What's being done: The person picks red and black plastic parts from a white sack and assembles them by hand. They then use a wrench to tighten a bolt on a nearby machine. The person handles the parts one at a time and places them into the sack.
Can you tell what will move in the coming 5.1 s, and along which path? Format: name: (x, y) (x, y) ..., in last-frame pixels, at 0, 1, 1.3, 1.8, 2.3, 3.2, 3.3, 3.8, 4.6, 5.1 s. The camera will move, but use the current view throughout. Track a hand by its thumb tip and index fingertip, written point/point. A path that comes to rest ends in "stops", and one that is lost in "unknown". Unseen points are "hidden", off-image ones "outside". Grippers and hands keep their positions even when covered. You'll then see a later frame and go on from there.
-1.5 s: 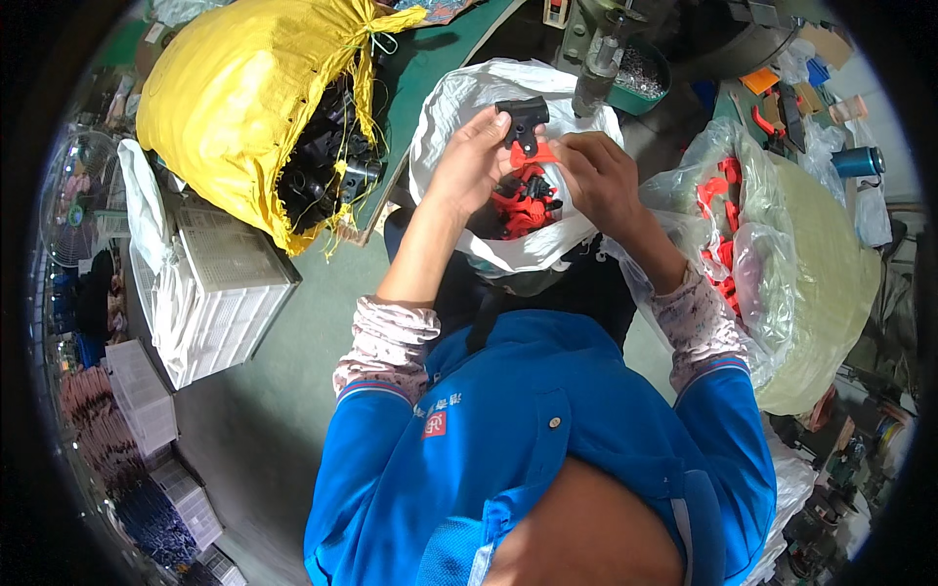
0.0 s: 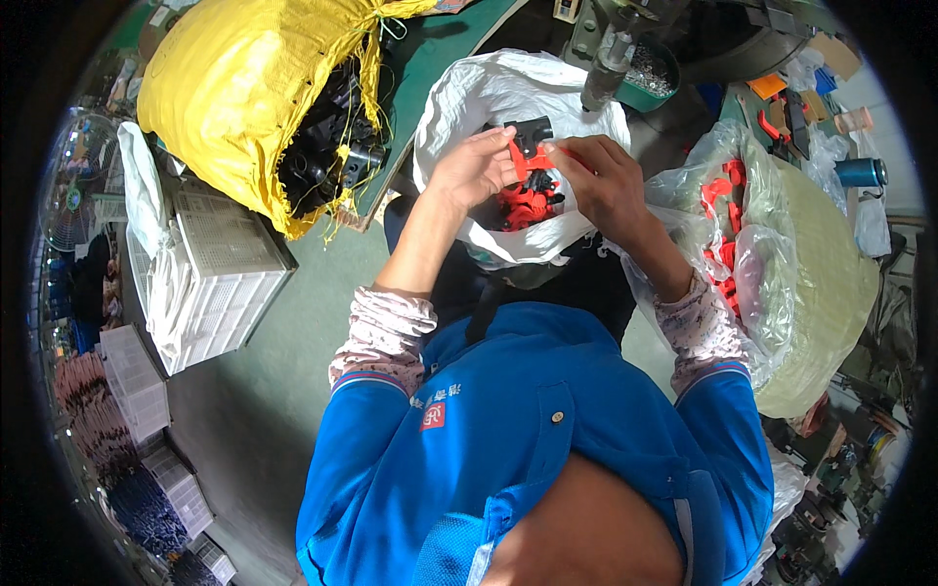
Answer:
red and black plastic clamp assembly: (529, 146) (538, 135) (537, 164) (517, 160) (536, 186) hidden hidden hidden hidden hidden
white woven sack of parts: (519, 161) (519, 161) (519, 161) (519, 161) (519, 161) (527, 154) (529, 152) (544, 156) stops
left hand: (506, 130)/(517, 130) (499, 120)/(517, 113) (505, 131)/(520, 148) (472, 122)/(496, 136) (440, 227)/(410, 199) (414, 108)/(410, 95) (429, 91)/(431, 72) (540, 30)/outside (567, 27)/outside (537, 21)/outside
right hand: (573, 174)/(560, 151) (567, 176)/(571, 147) (552, 198)/(557, 145) (531, 183)/(541, 136) (543, 200)/(543, 170) (589, 245)/(586, 229) (603, 246)/(600, 230) (604, 237)/(602, 219) (624, 249)/(621, 236) (625, 237)/(623, 223)

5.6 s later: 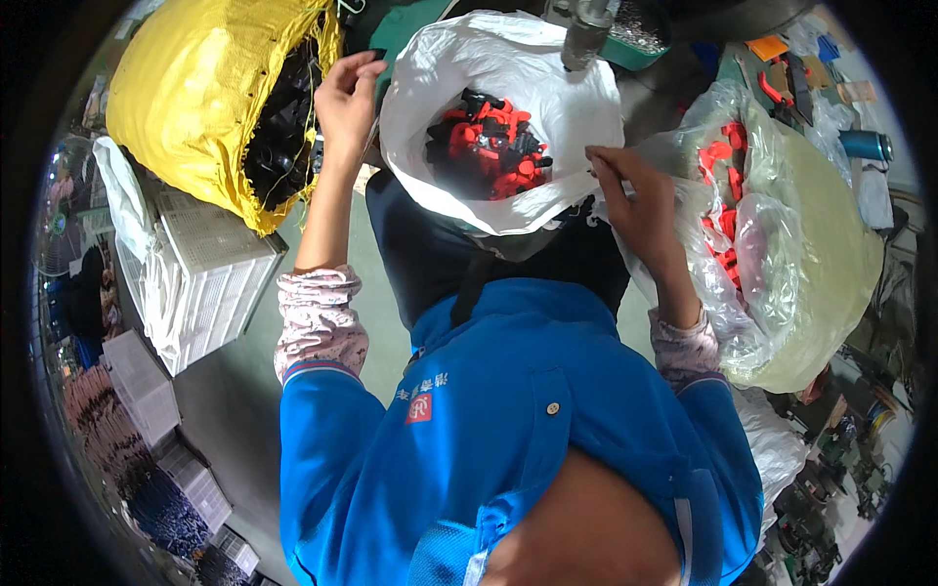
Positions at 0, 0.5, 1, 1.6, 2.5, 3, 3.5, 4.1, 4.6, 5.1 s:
white woven sack of parts: (501, 125) (483, 133) stops
left hand: (368, 70)/(370, 57) (380, 135)/(386, 107) (381, 139)/(391, 112) (373, 144)/(378, 112) (372, 142)/(373, 115) (371, 140)/(373, 113) (374, 142)/(379, 116) stops
right hand: (601, 166)/(596, 152) (508, 98)/(507, 95) (468, 106)/(466, 90) (517, 105)/(529, 103) (465, 177)/(455, 167) (465, 160)/(462, 154) (521, 138)/(505, 135) (446, 151)/(440, 138) (480, 157)/(460, 138) (449, 162)/(441, 155)

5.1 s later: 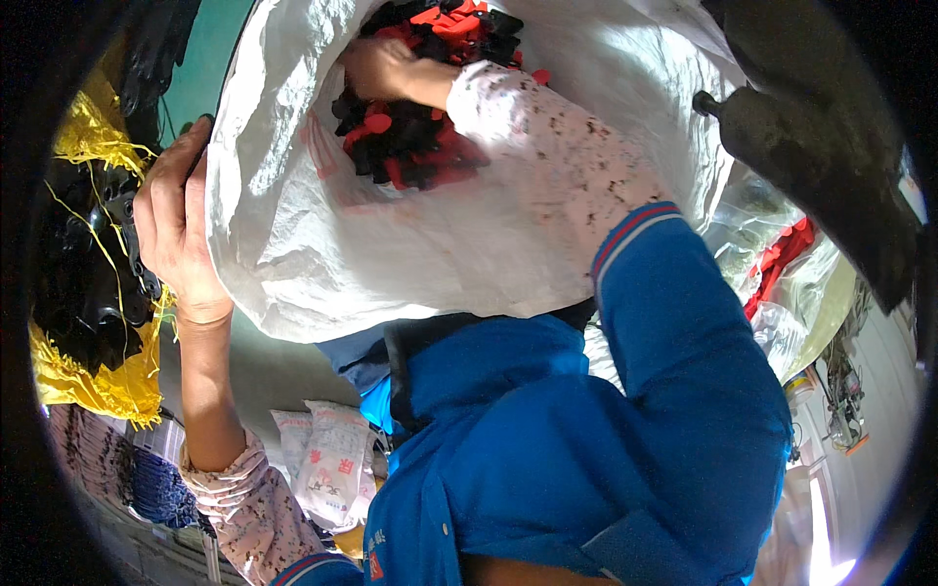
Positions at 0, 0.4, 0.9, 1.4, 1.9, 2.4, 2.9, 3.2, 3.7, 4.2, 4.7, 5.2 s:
left hand: (215, 182)/(211, 137) (214, 182)/(215, 138) (207, 175)/(216, 125) (204, 165)/(213, 118) (199, 176)/(220, 120) (197, 179)/(206, 135) (203, 178)/(208, 135) (204, 177)/(209, 135) (192, 191)/(213, 135) (194, 196)/(215, 143) (200, 198)/(220, 150) (192, 195)/(214, 147)
right hand: (370, 78)/(359, 67) (403, 44)/(400, 35) (454, 54)/(448, 42) (510, 65)/(516, 60) outside (388, 84)/(387, 62) (369, 77)/(385, 46) (420, 15)/(421, 16) (436, 14)/(439, 10) (430, 15)/(432, 12) stops

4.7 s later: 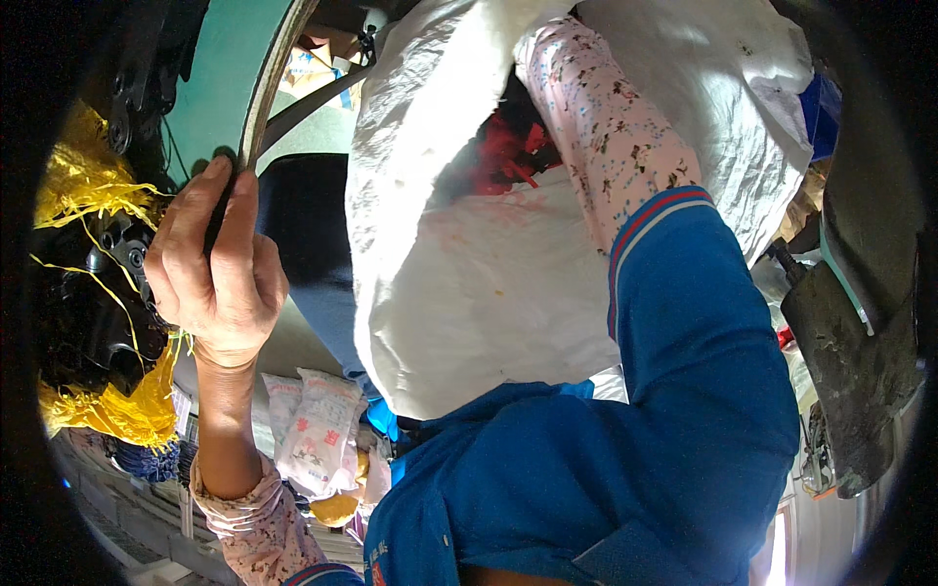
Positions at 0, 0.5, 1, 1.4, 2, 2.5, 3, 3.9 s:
small metal pin: hidden hidden hidden (610, 380) (591, 480) (615, 508) (587, 502) (586, 485)
left hand: (219, 221)/(244, 172) (210, 219)/(237, 171) (259, 171)/(261, 140) (358, 306)/(346, 258) (561, 477)/(602, 454) (591, 496)/(631, 480) (538, 534)/(617, 469) (565, 508)/(621, 451)
right hand: (491, 4)/(492, 2) (484, 5)/(484, 4) (521, 32)/(521, 32) (646, 401)/(628, 351) (597, 476)/(608, 499) (619, 481)/(616, 532) (674, 450)/(697, 442) (632, 515)/(645, 537)

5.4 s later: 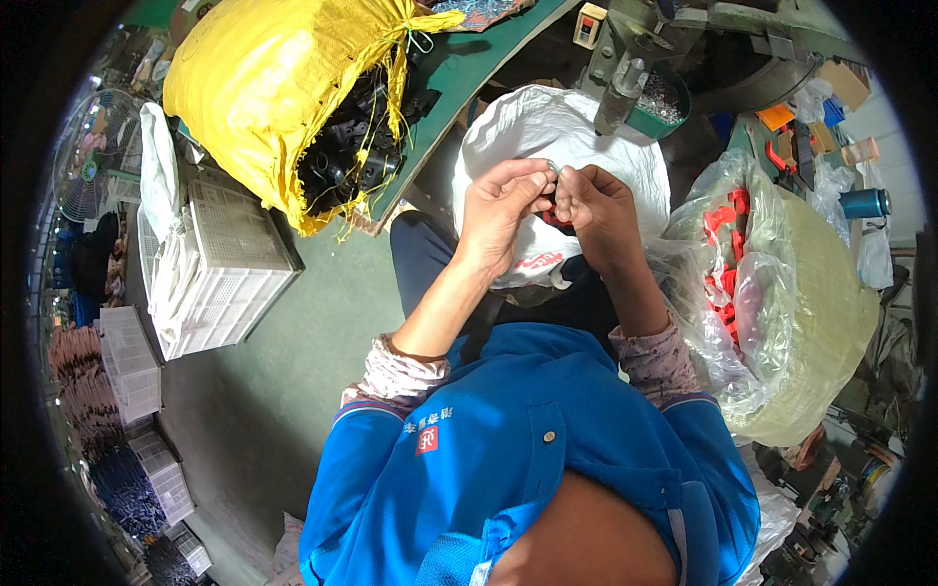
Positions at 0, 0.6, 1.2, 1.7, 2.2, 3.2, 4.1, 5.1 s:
small metal pin: (553, 174) (550, 171) (548, 177) (552, 179) (543, 189) (534, 182) (542, 196) hidden
left hand: (541, 176)/(545, 166) (549, 187)/(547, 163) (546, 190)/(550, 165) (549, 195)/(551, 173) (544, 198)/(535, 190) (534, 196)/(538, 175) (544, 205)/(535, 188) (621, 85)/(611, 60)
right hand: (572, 173)/(567, 185) (564, 175)/(553, 182) (560, 184)/(549, 191) (560, 189)/(547, 191) (545, 201)/(549, 191) (555, 192)/(547, 201) (567, 194)/(547, 198) (615, 212)/(601, 215)

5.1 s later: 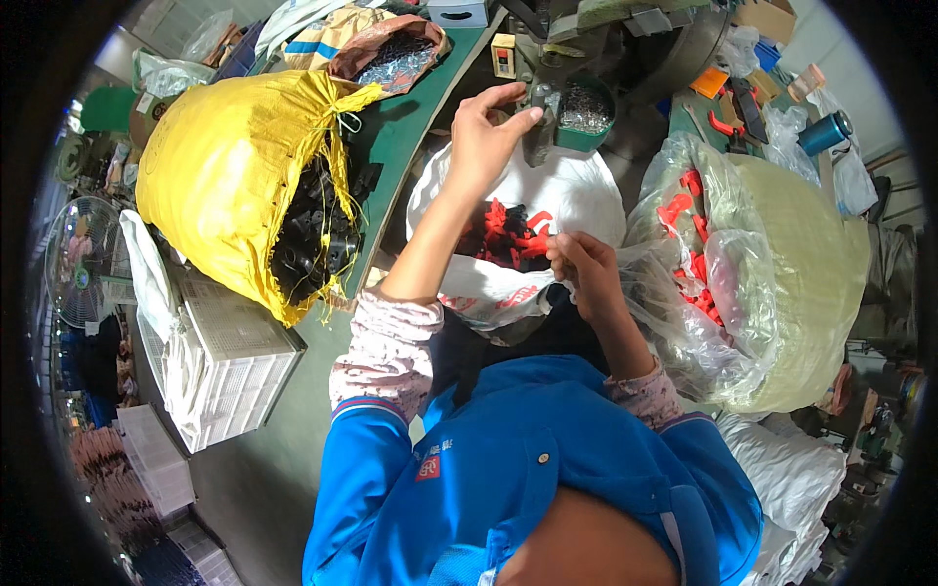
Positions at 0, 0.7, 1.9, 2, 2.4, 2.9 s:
steel cylindrical die: (544, 104) (536, 86) (461, 166) (460, 177) (439, 200) (347, 123)
left hand: (534, 115)/(520, 92) (545, 93)/(525, 86) (424, 151)/(433, 145) (420, 166)/(429, 158) (406, 191)/(411, 182) (402, 132)/(401, 118)
right hand: (563, 239)/(551, 245) (567, 250)/(556, 258) (691, 143)/(693, 132) (704, 125)/(708, 106) (754, 152)/(728, 95) (532, 284)/(528, 271)

